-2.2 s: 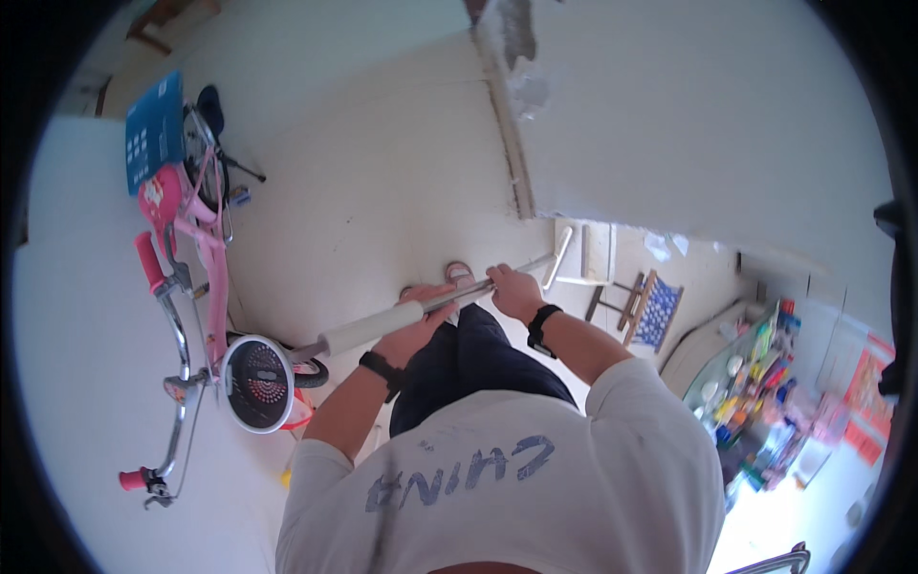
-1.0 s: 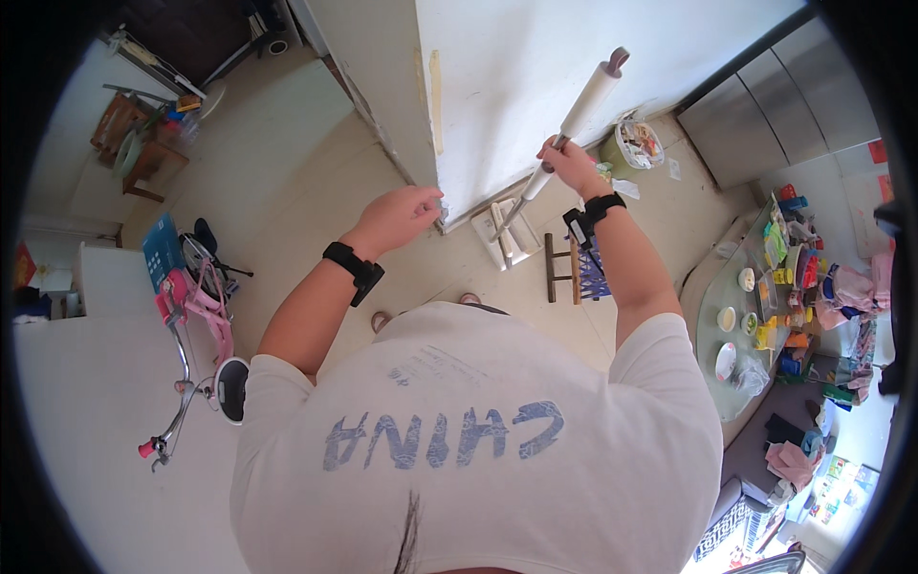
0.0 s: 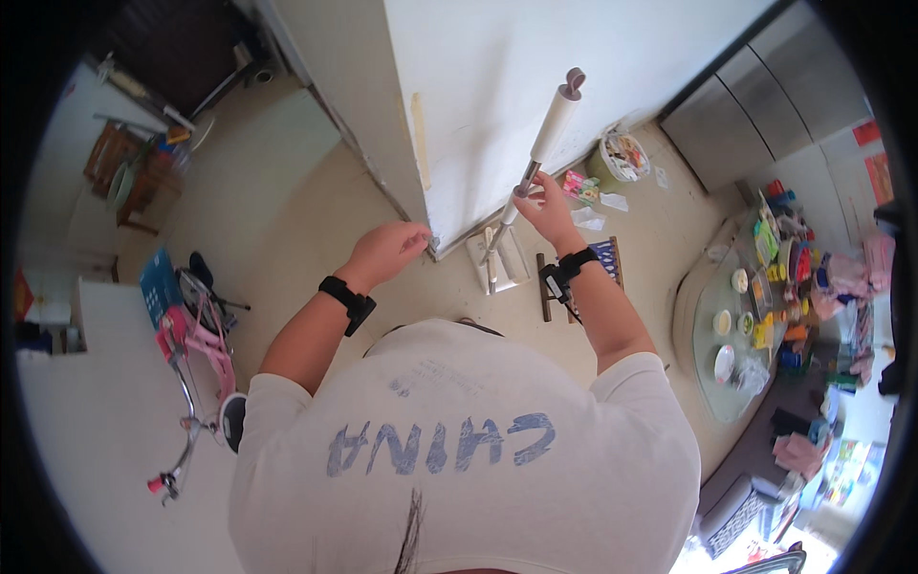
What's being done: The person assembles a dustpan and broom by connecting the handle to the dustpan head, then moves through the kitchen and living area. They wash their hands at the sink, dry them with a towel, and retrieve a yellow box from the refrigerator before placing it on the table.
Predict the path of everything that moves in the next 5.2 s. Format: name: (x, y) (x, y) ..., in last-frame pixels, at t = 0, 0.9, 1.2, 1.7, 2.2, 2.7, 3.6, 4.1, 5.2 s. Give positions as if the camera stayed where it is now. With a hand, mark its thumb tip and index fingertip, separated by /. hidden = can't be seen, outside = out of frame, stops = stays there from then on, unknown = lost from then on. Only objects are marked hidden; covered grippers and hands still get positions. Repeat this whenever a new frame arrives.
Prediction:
left hand: (422, 243)/(425, 235) (453, 301)/(446, 291) (471, 334)/(495, 328) (384, 302)/(396, 282) (255, 210)/(253, 189) (227, 161)/(226, 148) (223, 66)/(226, 57) (278, 9)/(284, 3) outside
right hand: (518, 197)/(530, 179) (526, 391)/(525, 403) (538, 414)/(542, 417) (484, 317)/(490, 318) (301, 189)/(306, 188) (274, 131)/(274, 117) (272, 62)/(280, 51) (300, 17)/(310, 13) outside

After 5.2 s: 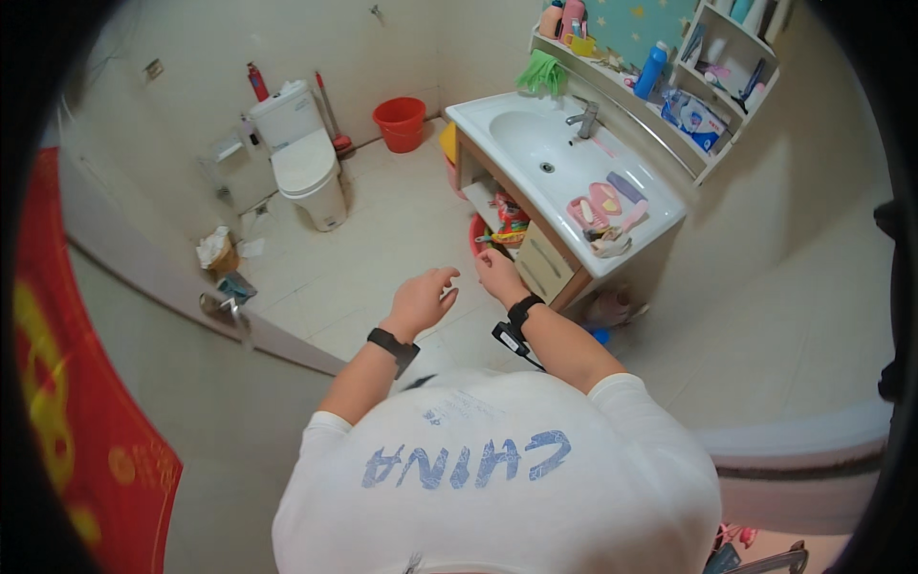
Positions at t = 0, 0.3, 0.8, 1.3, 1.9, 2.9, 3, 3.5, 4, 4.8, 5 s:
left hand: (454, 292)/(456, 276) (472, 202)/(475, 192) (520, 131)/(521, 132) (548, 126)/(546, 130) (551, 137)/(558, 134) (563, 152)/(563, 161) (564, 158)/(562, 163) (555, 165)/(560, 166) (561, 149)/(568, 152) (566, 160)/(561, 171) (562, 160)/(561, 172)
right hand: (476, 257)/(479, 259) (513, 190)/(515, 193) (557, 177)/(562, 176) (565, 169)/(566, 170) (556, 161)/(554, 162) (562, 151)/(559, 157) (565, 149)/(560, 159) (561, 152)/(559, 167) (553, 168)/(556, 171) (542, 167)/(540, 165) (543, 169)/(544, 166)

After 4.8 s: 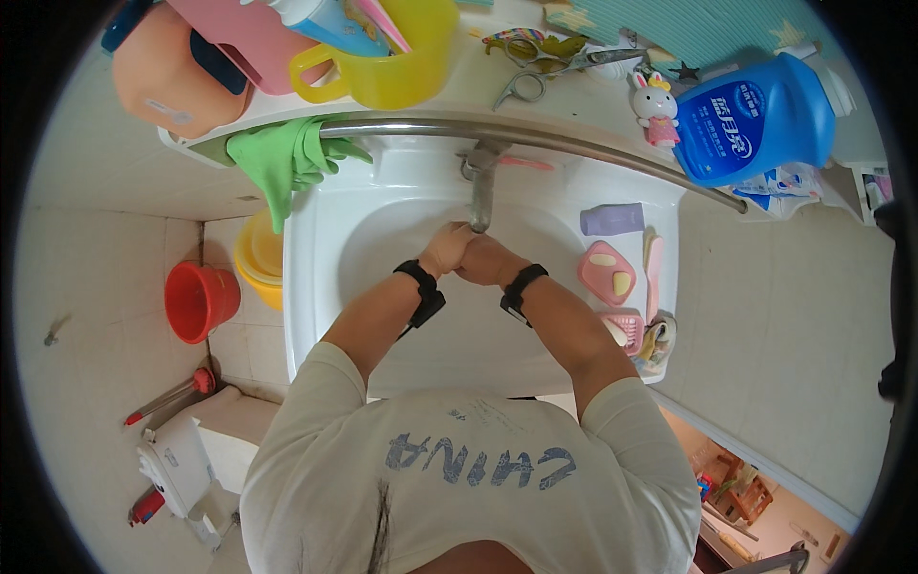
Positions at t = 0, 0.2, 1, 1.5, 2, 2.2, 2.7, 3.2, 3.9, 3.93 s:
left hand: (481, 228)/(479, 238) (476, 233)/(479, 236) (481, 227)/(479, 231) (484, 224)/(476, 214) (466, 283)/(466, 254) (501, 315)/(514, 285) (621, 453)/(639, 439) (652, 495)/(667, 495) (723, 477)/(731, 469) (729, 472)/(737, 463)
right hand: (457, 267)/(451, 263) (454, 258)/(448, 250) (489, 229)/(486, 235) (500, 198)/(493, 156) (512, 280)/(518, 253) (555, 329)/(568, 314) (625, 471)/(646, 464) (628, 505)/(638, 507) (707, 482)/(715, 486) (712, 478)/(721, 482)

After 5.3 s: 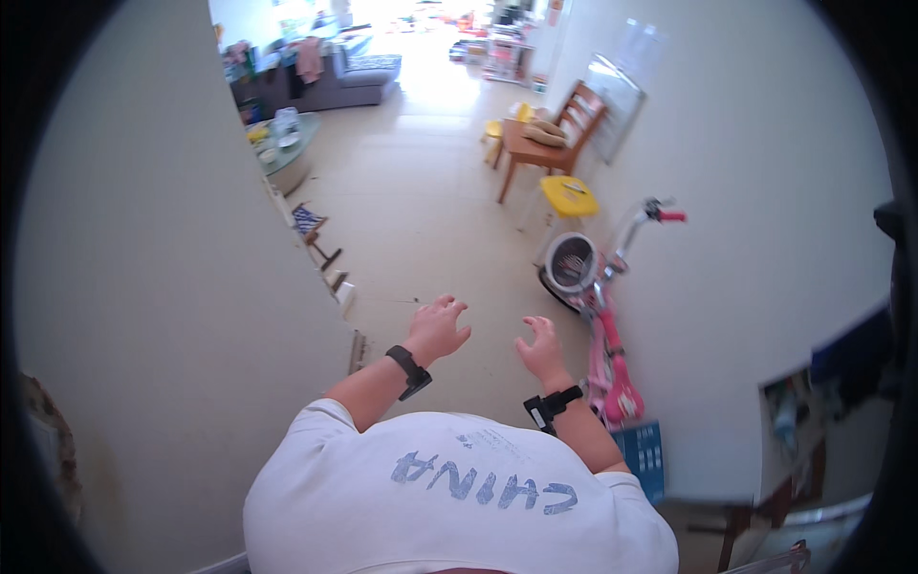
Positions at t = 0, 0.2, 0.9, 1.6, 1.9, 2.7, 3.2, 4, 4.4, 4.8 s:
left hand: (469, 326)/(464, 304) (431, 268)/(421, 253) (409, 143)/(404, 139) (367, 101)/(363, 101) (365, 82)/(361, 82) (315, 68)/(310, 69) (287, 67)/(283, 67) (244, 71)/(241, 72) (239, 72)/(236, 71) (239, 65)/(236, 65)
right hand: (522, 336)/(529, 317) (475, 269)/(475, 251) (480, 159)/(481, 151) (431, 101)/(430, 98) (430, 89)/(430, 86) (345, 61)/(342, 59) (309, 58)/(305, 56) (238, 57)/(239, 57) (228, 53)/(230, 54) (233, 35)/(233, 36)

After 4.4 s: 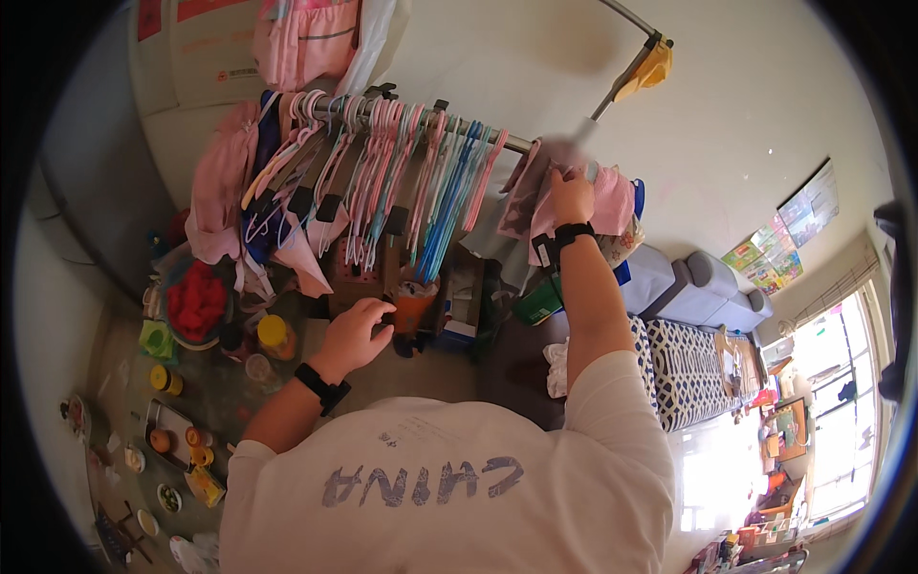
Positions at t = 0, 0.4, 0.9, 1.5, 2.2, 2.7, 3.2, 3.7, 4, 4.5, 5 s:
pink and mauve patterned towel: (542, 187) (565, 153) (477, 365) (486, 378) (456, 339) (443, 328) (468, 320) (489, 315) (492, 303) (567, 212) (554, 206)
left hand: (389, 329)/(391, 309) (420, 311)/(422, 290) (481, 347)/(494, 343) (482, 387)/(485, 371) (451, 371)/(465, 357) (463, 318)/(477, 318) (448, 266)/(483, 290) (480, 290)/(498, 292) (495, 299)/(507, 294) (509, 287)/(516, 253) (434, 325)/(433, 306)
right hand: (557, 167)/(568, 175) (613, 136)/(614, 134) (495, 344)/(480, 332) (447, 376)/(443, 361) (448, 345)/(445, 304) (442, 342)/(443, 310) (433, 329)/(430, 301) (476, 294)/(470, 282) (494, 291)/(487, 269) (569, 172)/(575, 159) (539, 132)/(562, 110)

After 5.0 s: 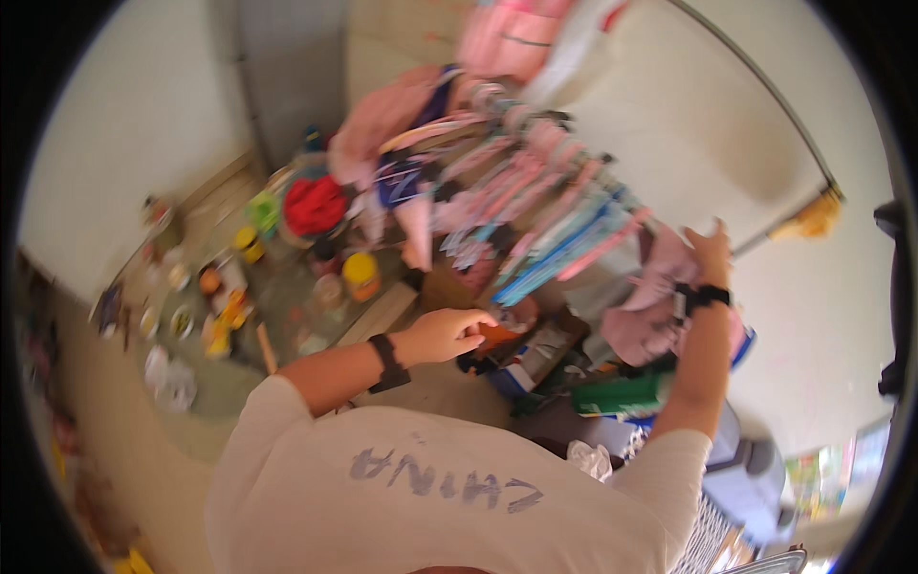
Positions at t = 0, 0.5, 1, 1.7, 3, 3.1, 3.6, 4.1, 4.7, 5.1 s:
left hand: (481, 342)/(492, 326) (312, 411)/(315, 388) (154, 484)/(146, 467) (87, 468)/(83, 461) (72, 244)/(75, 239) (79, 230)/(82, 224) (127, 170)/(132, 163) (184, 126)/(190, 121) (231, 112)/(235, 109) (235, 112)/(237, 111)
right hand: (685, 227)/(716, 218) (454, 249)/(456, 229) (165, 423)/(157, 415) (85, 424)/(81, 420) (82, 249)/(84, 244) (85, 238)/(87, 233) (125, 179)/(128, 175) (164, 138)/(168, 135) (187, 123)/(191, 122) (184, 131)/(188, 130)

